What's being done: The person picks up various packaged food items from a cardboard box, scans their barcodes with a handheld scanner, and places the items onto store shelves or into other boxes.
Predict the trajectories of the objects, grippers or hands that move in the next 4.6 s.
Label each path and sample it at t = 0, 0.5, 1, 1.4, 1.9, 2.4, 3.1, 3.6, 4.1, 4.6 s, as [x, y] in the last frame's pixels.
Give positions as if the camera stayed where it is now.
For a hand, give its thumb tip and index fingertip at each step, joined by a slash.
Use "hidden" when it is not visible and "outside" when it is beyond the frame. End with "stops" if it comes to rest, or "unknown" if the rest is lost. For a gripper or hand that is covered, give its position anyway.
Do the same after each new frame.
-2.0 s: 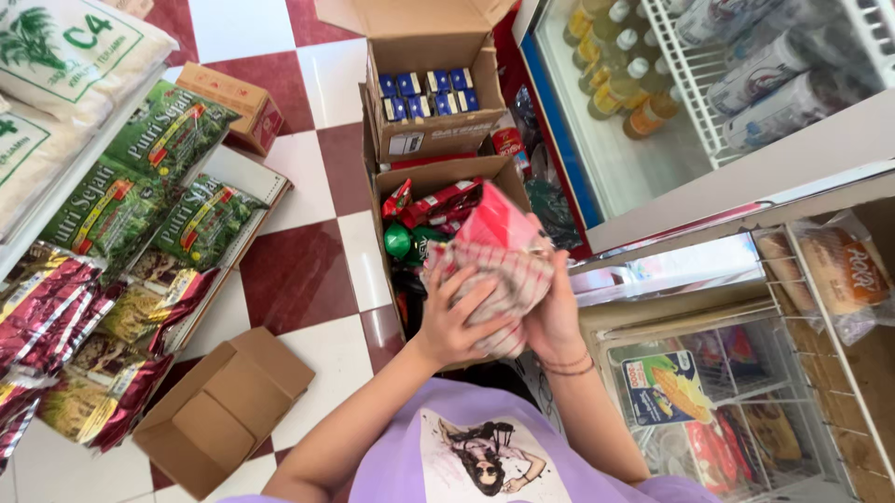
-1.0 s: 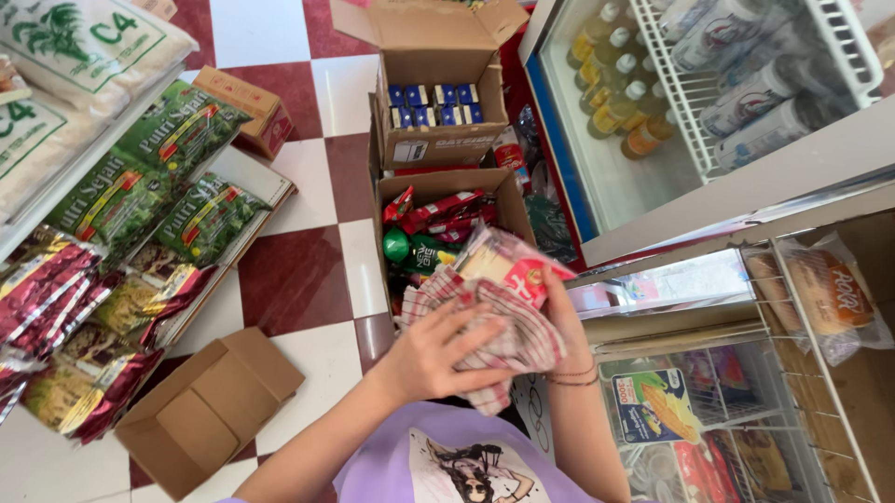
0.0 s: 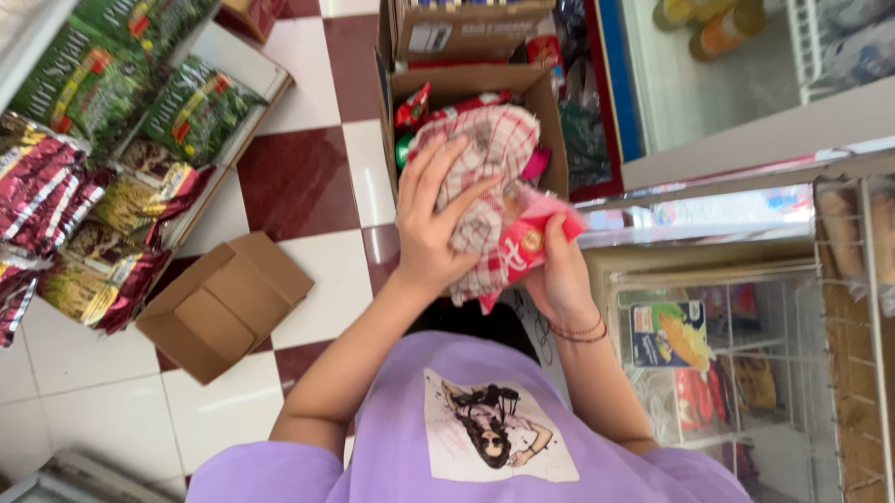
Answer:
red Aoka bread packet: [531, 235] [560, 193] [532, 208] [493, 218] [510, 203] [515, 218] [520, 208] [532, 202] [539, 215] [594, 267]
red checkered cloth: [478, 182] [460, 214] [448, 214] [488, 220] stops
black barcode scanner: hidden [410, 186] [410, 186] [410, 186] [410, 186] [405, 208] [447, 207] [431, 190] [432, 202] [433, 204]
left hand: [499, 239]/[490, 186] [473, 260]/[472, 225] [468, 199]/[450, 189] [474, 216]/[473, 180] [431, 199]/[423, 191] [423, 229]/[390, 217] [451, 235]/[446, 228] [443, 219]/[437, 208] [460, 213]/[434, 200] [596, 243]/[597, 226]
right hand: [563, 212]/[525, 195] [618, 193]/[583, 172] [543, 222]/[553, 207] [498, 238]/[518, 210] [518, 222]/[529, 212] [524, 234]/[546, 221] [532, 223]/[549, 210] [538, 218]/[562, 203] [535, 243]/[547, 224] [549, 327]/[559, 304]

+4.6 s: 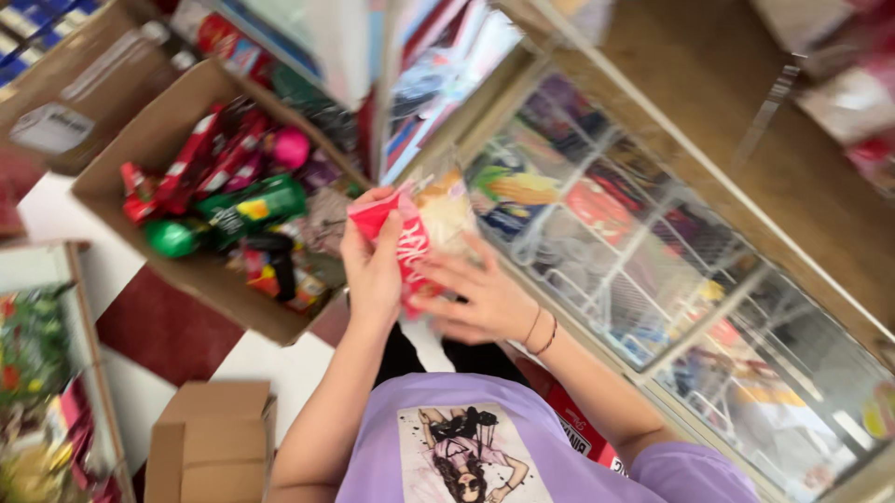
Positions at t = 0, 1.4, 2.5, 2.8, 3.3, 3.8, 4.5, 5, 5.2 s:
red Aoka bread packet: [420, 235] [778, 198] [811, 202] stops
purple Aoka bread packet: hidden hidden hidden hidden hidden hidden [344, 196] [317, 225] [361, 253]
left hand: [399, 213]/[391, 191] [739, 234]/[752, 175] [753, 211]/[777, 176] [572, 281]/[582, 263] [363, 282]/[357, 274] [358, 188]/[356, 171] [345, 192]/[341, 187] [258, 233]/[265, 233] [271, 265]/[298, 244]
right hand: [439, 315]/[421, 297] [796, 267]/[843, 227] [849, 231]/outside [670, 254]/[690, 241] [418, 253]/[407, 242] [363, 230]/[358, 222] [377, 216]/[369, 207] [346, 189]/[333, 145] [374, 207]/[358, 182]

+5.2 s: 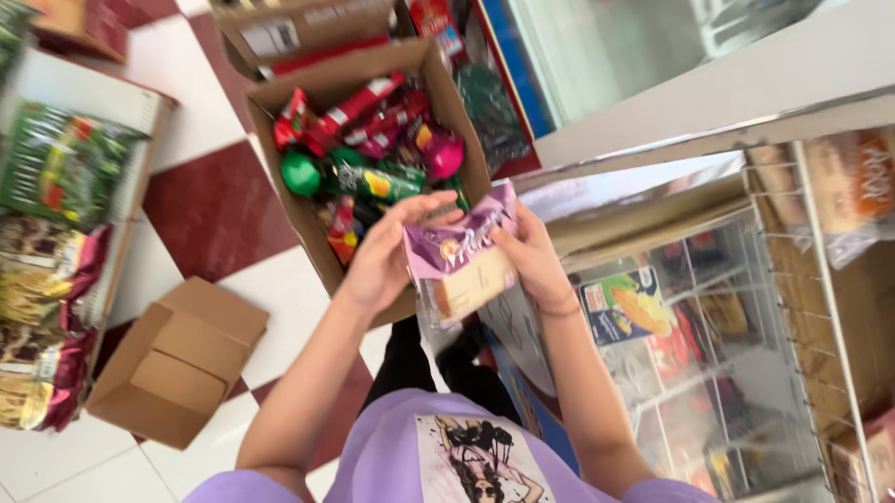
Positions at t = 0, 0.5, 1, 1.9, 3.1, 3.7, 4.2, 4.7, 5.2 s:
purple Aoka bread packet: [464, 261] [535, 353] [629, 415] [859, 496] outside outside outside outside hidden
left hand: [403, 229]/[429, 224] [486, 324]/[504, 288] [571, 401]/[612, 348] [727, 502]/[752, 436] outside outside outside outside [539, 398]/[538, 384]
right hand: [490, 230]/[486, 202] [603, 295]/[583, 292] [697, 364]/[673, 343] outside/[856, 485] outside outside outside outside [605, 406]/[604, 402]

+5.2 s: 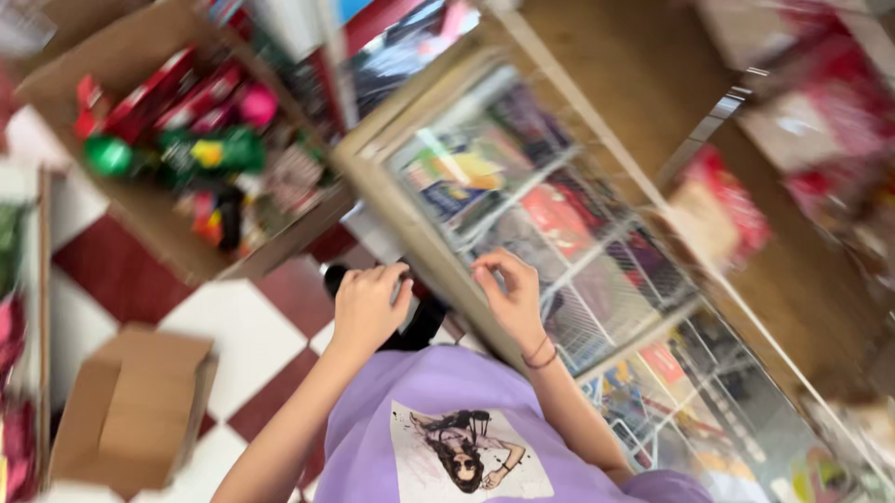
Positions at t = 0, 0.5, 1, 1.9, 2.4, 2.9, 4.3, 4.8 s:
black barcode scanner: [224, 210] [224, 210] [224, 210] [248, 223] [233, 202] [192, 254] [643, 495] [643, 429]
Rasa Cokelat snack packet: hidden hidden hidden hidden [313, 173] [275, 250] [627, 384] [574, 422]
left hand: [408, 283]/[406, 270] [276, 256]/[270, 251] [275, 180]/[260, 189] [276, 251]/[256, 248] [270, 220]/[268, 233] [254, 298]/[255, 265] [570, 478]/[573, 456] [557, 423]/[584, 387]
right hand: [478, 269]/[476, 266] [320, 238]/[321, 239] [307, 217]/[308, 215] [324, 180]/[329, 181] [311, 183]/[311, 184] [330, 288]/[306, 282] [658, 479]/[668, 458] outside

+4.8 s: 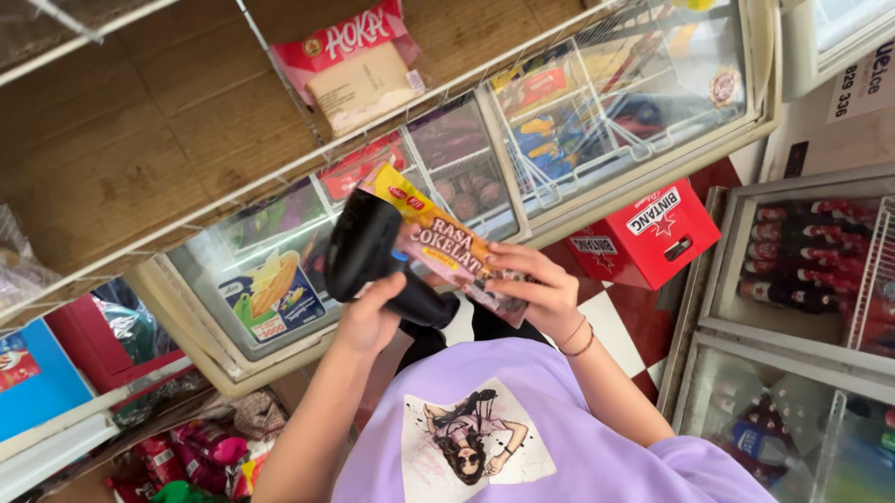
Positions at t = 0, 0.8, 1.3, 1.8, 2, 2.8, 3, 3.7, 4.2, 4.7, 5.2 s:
black barcode scanner: [369, 251] [409, 77] outside outside [512, 8] [495, 133] [495, 156] [506, 163] [527, 154] outside outside
Rasa Cokelat snack packet: [445, 245] outside outside outside outside outside stops
left hand: [405, 281]/[401, 231] [459, 99]/[428, 58] [509, 16]/outside [538, 28]/[518, 6] [529, 45]/outside [515, 155]/[490, 130] [515, 175]/[493, 152] [535, 173]/[505, 156] [559, 165]/[536, 162] [721, 3]/outside outside
right hand: [491, 287]/[491, 278] [583, 1]/outside outside [551, 7]/outside [545, 26]/[544, 7] [537, 82]/[527, 66] [543, 105]/[534, 93] [600, 135]/[596, 123] [659, 135]/[651, 124] outside outside

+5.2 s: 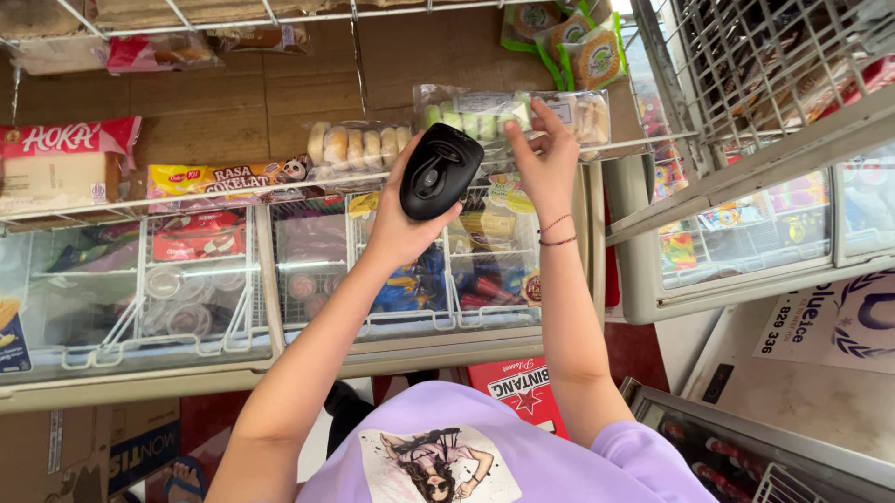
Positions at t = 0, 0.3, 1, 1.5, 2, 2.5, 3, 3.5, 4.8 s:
black barcode scanner: [439, 172] [445, 175] [399, 222] [360, 238] [345, 262] [375, 246] [390, 219] [424, 203] [437, 201]
clear pack of green cakes: [475, 112] [473, 116] [457, 27] stops
clear pack of green cakes: hidden hidden [447, 74] [447, 74] [447, 74] [388, 101] [357, 116] [357, 92] [412, 120]
left hand: [457, 208]/[423, 135] [463, 210]/[430, 140] [423, 246]/[419, 250] [386, 253]/[383, 262] [376, 273]/[365, 270] [403, 264]/[385, 245] [418, 244]/[393, 204] [444, 235]/[423, 182] [452, 237]/[442, 178]
right hand: [507, 126]/[531, 102] [512, 129]/[537, 107] [496, 200]/[504, 177] [469, 219]/[468, 202] [551, 108]/[549, 94] [522, 129]/[537, 107] [509, 148]/[517, 136] [511, 149]/[510, 135] [513, 193]/[518, 186]

